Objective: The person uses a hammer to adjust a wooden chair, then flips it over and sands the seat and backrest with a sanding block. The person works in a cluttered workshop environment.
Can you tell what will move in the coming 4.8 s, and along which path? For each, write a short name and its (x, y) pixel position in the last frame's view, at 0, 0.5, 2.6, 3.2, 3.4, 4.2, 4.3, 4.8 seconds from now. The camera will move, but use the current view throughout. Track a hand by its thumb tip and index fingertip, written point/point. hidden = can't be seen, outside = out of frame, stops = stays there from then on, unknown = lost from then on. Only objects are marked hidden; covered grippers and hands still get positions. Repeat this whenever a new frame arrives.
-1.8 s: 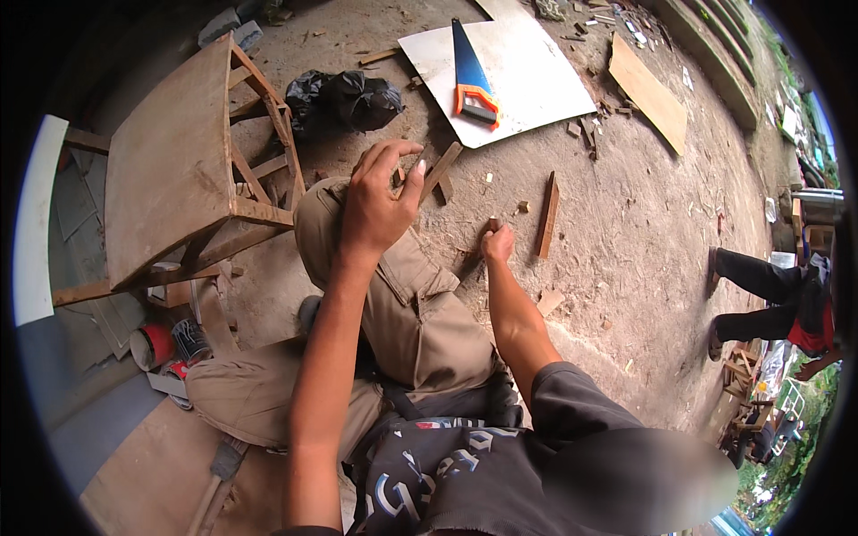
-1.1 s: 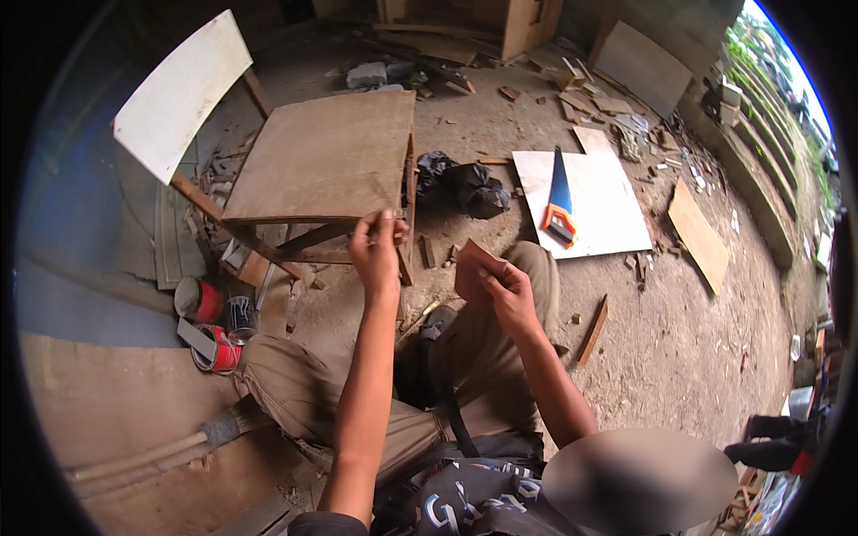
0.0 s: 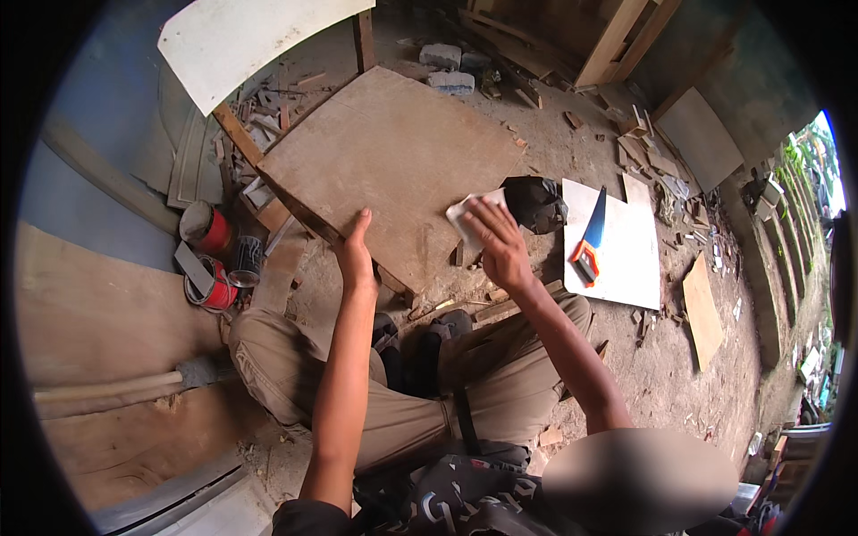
wooden chair with white backrest: (389, 167) (393, 164) (397, 161) (395, 164) (397, 166) (402, 153) (402, 153) (402, 163)
folded sandpaper sheet: (475, 214) (435, 232) (446, 233) (454, 232) (444, 271) (492, 280) (499, 281) (423, 287)
left hand: (363, 211)/(363, 208) (355, 199)/(366, 194) (353, 199)/(365, 194) (355, 200)/(368, 195) (358, 196)/(371, 189) (459, 192)/(448, 153) (442, 163)/(423, 133) (441, 169)/(416, 139)
right hand: (477, 248)/(459, 222) (454, 259)/(435, 232) (450, 262)/(460, 221) (463, 261)/(459, 223) (455, 277)/(452, 254) (503, 280)/(500, 276) (503, 276)/(505, 267) (441, 298)/(426, 264)

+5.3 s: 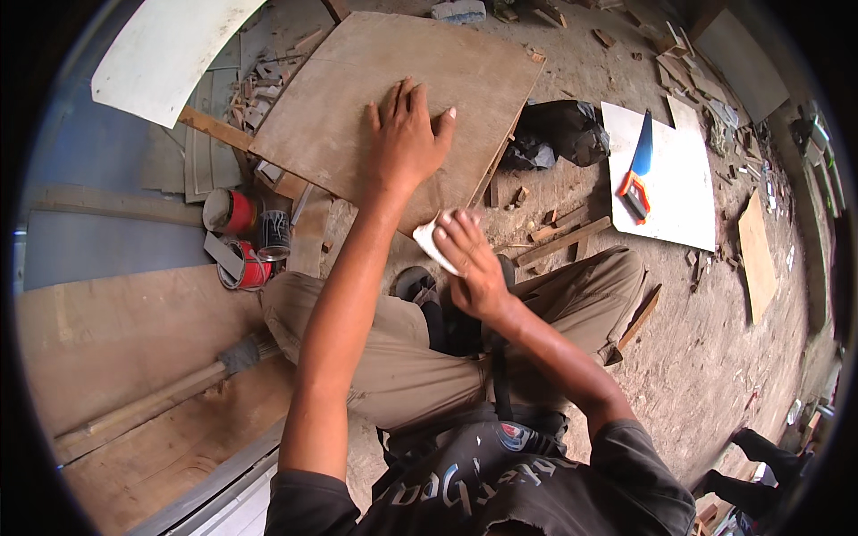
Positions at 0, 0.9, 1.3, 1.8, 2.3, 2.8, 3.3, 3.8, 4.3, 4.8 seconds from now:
wooden chair with white backrest: (391, 114) (393, 112) (400, 106) (392, 103) (399, 105) (402, 106) (409, 99) (405, 103) stops
folded sandpaper sheet: (436, 243) (459, 195) (462, 192) (466, 196) (468, 177) (516, 90) (543, 90) (553, 67) (552, 52) (498, 130)
left hand: (449, 114)/(417, 86) (422, 117)/(417, 89) (423, 117)/(417, 90) (425, 117)/(416, 89) (425, 118)/(416, 93) (422, 115)/(416, 90) (426, 112)/(418, 90) stops
right hand: (451, 271)/(432, 240) (484, 202)/(467, 179) (482, 197)/(472, 168) (476, 210)/(466, 182) (475, 200)/(471, 167) (502, 127)/(511, 100) (533, 99)/(514, 102) (551, 79)/(530, 90) (546, 62)/(532, 66) (482, 171)/(496, 140)

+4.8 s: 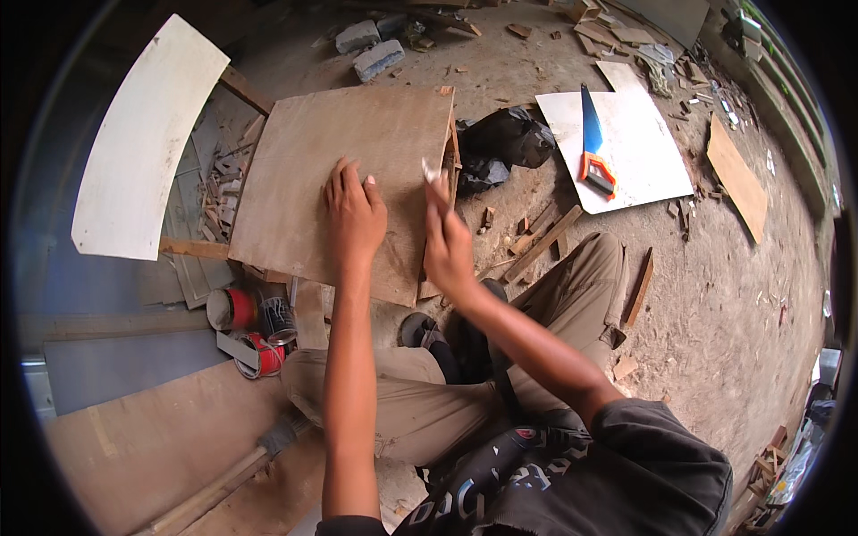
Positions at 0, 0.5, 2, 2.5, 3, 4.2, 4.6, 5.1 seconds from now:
wooden chair with white backrest: (342, 181) (341, 189) (340, 194) (340, 187) (341, 193) (333, 187) (331, 196) (329, 188)
folded sandpaper sheet: (432, 176) (420, 200) (478, 262) (412, 297) (527, 229) (409, 289) (402, 215) (384, 290)
left hand: (367, 178)/(355, 162) (370, 177)/(357, 162) (379, 173)/(370, 158) (381, 176)/(373, 159) (332, 221)/(317, 204) (329, 218)/(316, 209) (328, 221)/(315, 209) (319, 228)/(315, 209)
right hand: (429, 219)/(433, 185) (423, 243)/(419, 210) (461, 296)/(460, 257) (422, 335)/(417, 296) (530, 235)/(526, 203) (429, 286)/(402, 270) (430, 239)/(408, 221) (414, 272)/(393, 253)

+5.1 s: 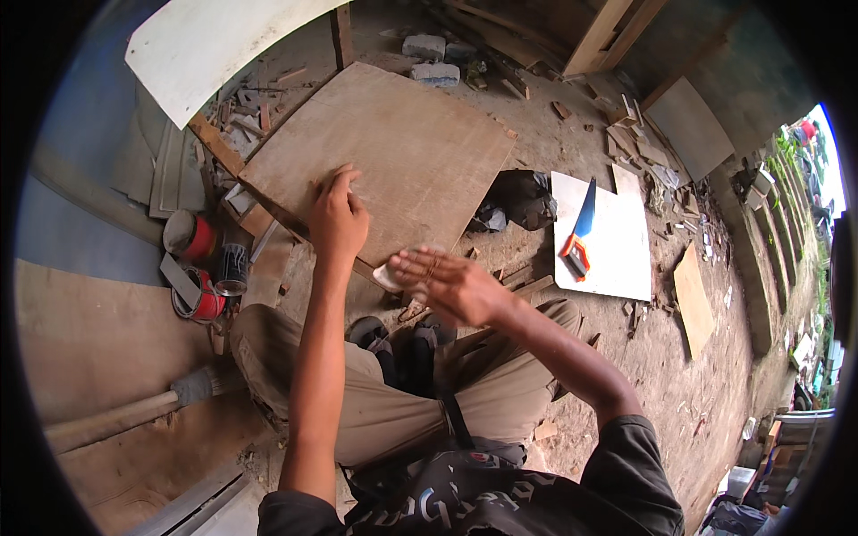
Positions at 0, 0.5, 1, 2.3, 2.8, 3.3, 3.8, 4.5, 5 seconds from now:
folded sandpaper sheet: (393, 275) (407, 207) (426, 173) (509, 135) (485, 119) (483, 122) (441, 127) (366, 188) (372, 164)
left hand: (350, 191)/(354, 172) (343, 194)/(346, 172) (312, 189)/(313, 196) (304, 202)/(317, 197) (302, 203)/(317, 197) (307, 203)/(321, 195) (306, 206)/(315, 199) (294, 221)/(314, 197) (303, 226)/(328, 202)
right hand: (428, 269)/(416, 245) (417, 250)/(404, 222) (431, 204)/(422, 178) (507, 162)/(495, 144) (474, 147)/(463, 134) (462, 141)/(457, 123) (424, 159)/(416, 139) (389, 204)/(369, 186) (397, 177)/(376, 166)

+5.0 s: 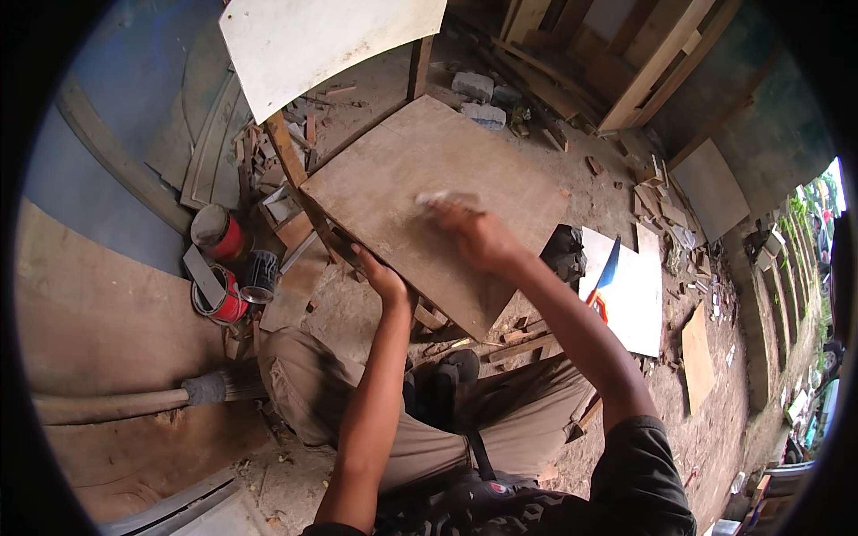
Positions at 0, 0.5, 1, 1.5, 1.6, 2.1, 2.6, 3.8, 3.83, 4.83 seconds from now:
folded sandpaper sheet: (441, 202) (483, 185) (488, 243) (516, 248) (545, 215) (550, 201) (546, 325) (477, 311) (477, 310) (343, 198)
left hand: (355, 249)/(381, 228) (353, 251)/(370, 233) (349, 245)/(367, 229) (347, 241)/(366, 221) (345, 240)/(362, 221) (344, 236)/(361, 219) (528, 308)/(515, 258) (386, 296)/(397, 290) (376, 289)/(391, 285) (291, 90)/(297, 91)
right hand: (464, 220)/(444, 205) (489, 207)/(474, 194) (517, 269)/(501, 248) (529, 272)/(521, 256) (548, 245)/(541, 230) (563, 218)/(558, 212) (565, 325)/(551, 318) (488, 340)/(479, 326) (484, 339)/(473, 323) (339, 217)/(326, 194)

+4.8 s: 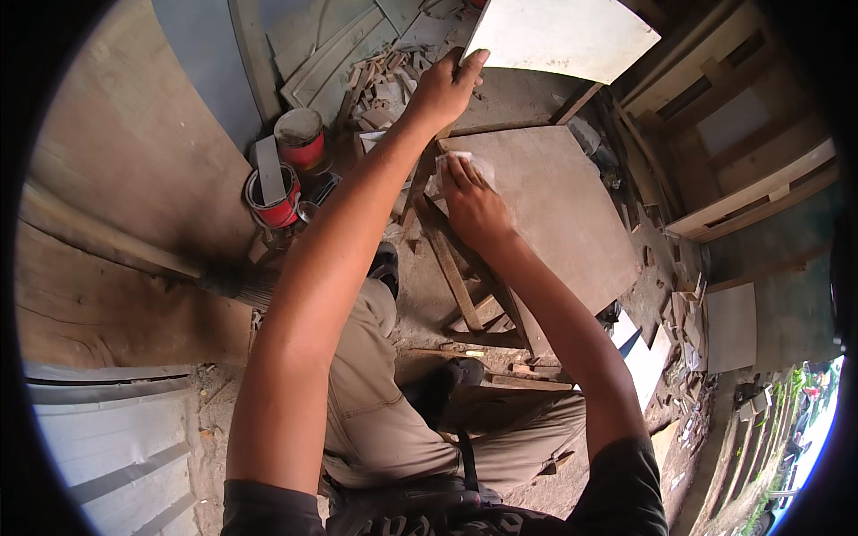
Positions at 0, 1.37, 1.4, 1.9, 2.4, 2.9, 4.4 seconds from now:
folded sandpaper sheet: (463, 172) (535, 326) (537, 331) (478, 254) (479, 244) (485, 223) (522, 129)
left hand: (485, 56)/(476, 59) (476, 69)/(465, 65) (473, 71)/(460, 67) (480, 61)/(466, 53) (480, 61)/(477, 64) (479, 62)/(471, 59) (474, 72)/(462, 60)
right hand: (450, 186)/(449, 160) (532, 356)/(516, 327) (535, 364)/(518, 337) (494, 274)/(472, 261) (497, 268)/(480, 260) (486, 252)/(468, 236) (522, 143)/(519, 131)

